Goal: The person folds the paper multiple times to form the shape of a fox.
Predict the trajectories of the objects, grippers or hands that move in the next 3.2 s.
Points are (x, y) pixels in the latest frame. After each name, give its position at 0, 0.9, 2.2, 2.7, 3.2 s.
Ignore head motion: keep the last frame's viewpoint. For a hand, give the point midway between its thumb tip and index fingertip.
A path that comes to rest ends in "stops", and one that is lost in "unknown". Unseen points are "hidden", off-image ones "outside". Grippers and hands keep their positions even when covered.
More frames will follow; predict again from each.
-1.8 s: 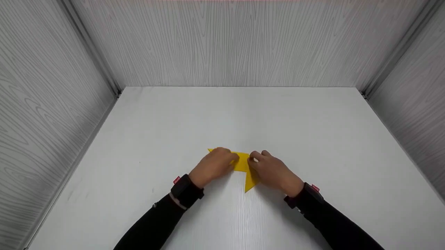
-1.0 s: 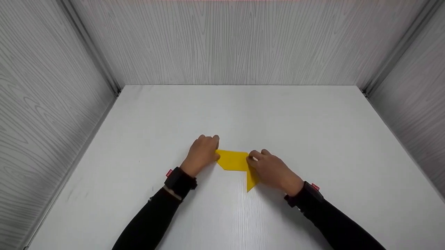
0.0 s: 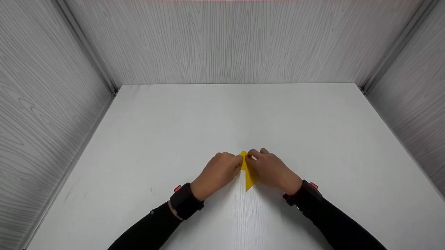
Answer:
left hand: (238, 164) (242, 171) (237, 173) (233, 158) (234, 151)

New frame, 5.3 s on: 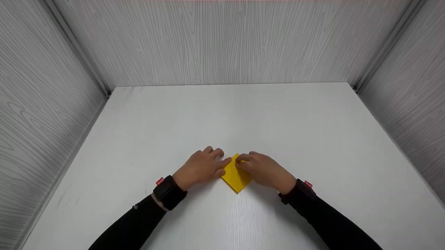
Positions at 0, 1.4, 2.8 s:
left hand: (225, 162) (210, 173) (224, 161)

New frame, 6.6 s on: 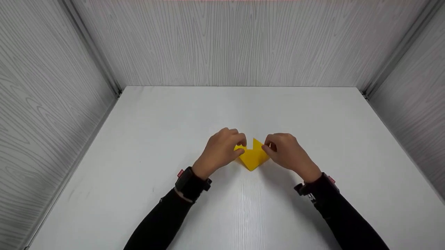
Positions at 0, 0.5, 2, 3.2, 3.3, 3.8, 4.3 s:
left hand: (241, 145) (248, 155) (246, 163) (251, 164) stops
right hand: (261, 146) (262, 150) (256, 164) (259, 162) (259, 162) (260, 161) (267, 156)

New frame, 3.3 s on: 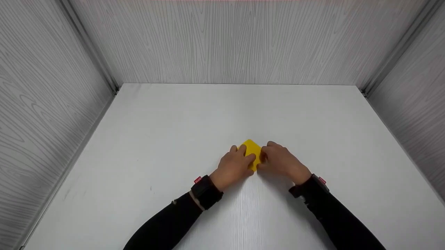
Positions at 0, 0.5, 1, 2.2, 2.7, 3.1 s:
left hand: (250, 162) (250, 162) (249, 162) (246, 163) (244, 163) (235, 157)
right hand: (258, 161) (259, 159) (266, 154) (251, 159) stops

